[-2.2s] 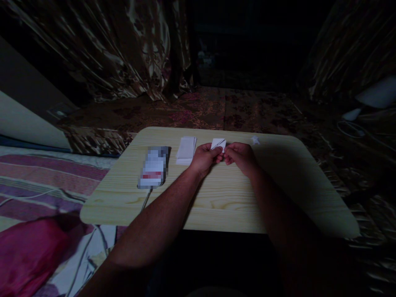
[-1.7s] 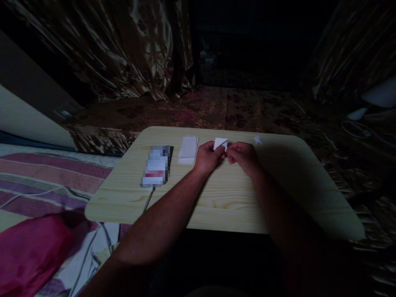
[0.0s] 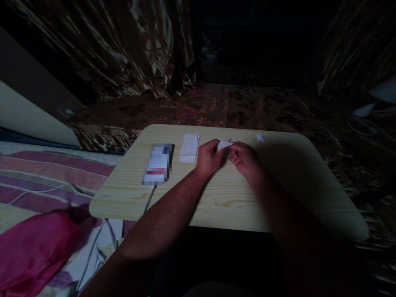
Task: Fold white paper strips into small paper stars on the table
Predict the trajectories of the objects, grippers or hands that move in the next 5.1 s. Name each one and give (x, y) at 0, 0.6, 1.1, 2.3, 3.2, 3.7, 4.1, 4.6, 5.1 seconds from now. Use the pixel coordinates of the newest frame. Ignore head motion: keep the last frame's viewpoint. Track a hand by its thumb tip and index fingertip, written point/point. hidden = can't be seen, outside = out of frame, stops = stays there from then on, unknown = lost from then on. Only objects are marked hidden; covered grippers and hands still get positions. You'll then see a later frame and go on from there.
left hand: (228, 147)/(226, 148) (229, 146)/(225, 150) (229, 146)/(226, 151) (227, 151)/(225, 151) (229, 152)/(225, 150) (229, 154)/(227, 149) (228, 154)/(226, 147) (227, 152)/(221, 141) (226, 151)/(221, 140)

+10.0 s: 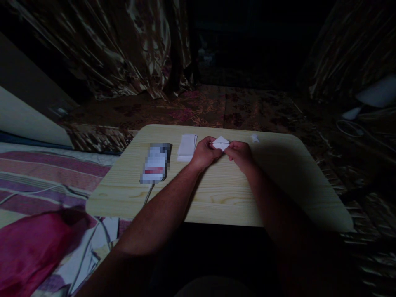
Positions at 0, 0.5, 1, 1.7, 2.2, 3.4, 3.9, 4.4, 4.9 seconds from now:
folded white paper: (221, 144) (220, 144) (219, 144) (220, 143) (220, 143) (220, 144) (220, 148) (219, 149) (223, 153)
left hand: (224, 152)/(218, 144) (223, 148)/(221, 149) (224, 149)/(221, 151) (223, 147)/(221, 150) (224, 147)/(221, 150) (225, 149)/(222, 150) (219, 142)/(217, 145) (219, 143)/(217, 146) (223, 147)/(222, 146)

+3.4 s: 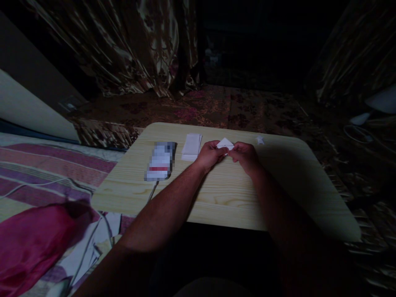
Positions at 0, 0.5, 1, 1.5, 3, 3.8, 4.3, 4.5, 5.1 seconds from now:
folded white paper: (225, 144) (226, 148) (224, 150) (228, 154) (230, 149) (225, 144) stops
left hand: (231, 150)/(227, 150) (225, 143)/(223, 146) (225, 144)/(222, 147) (228, 148)/(227, 146) (231, 157)/(228, 151) (230, 151)/(224, 148) stops
right hand: (228, 152)/(233, 155) (229, 153)/(232, 155) (232, 147)/(232, 147) (232, 149)/(231, 148) (234, 145)/(235, 143) (230, 148)/(233, 147) stops

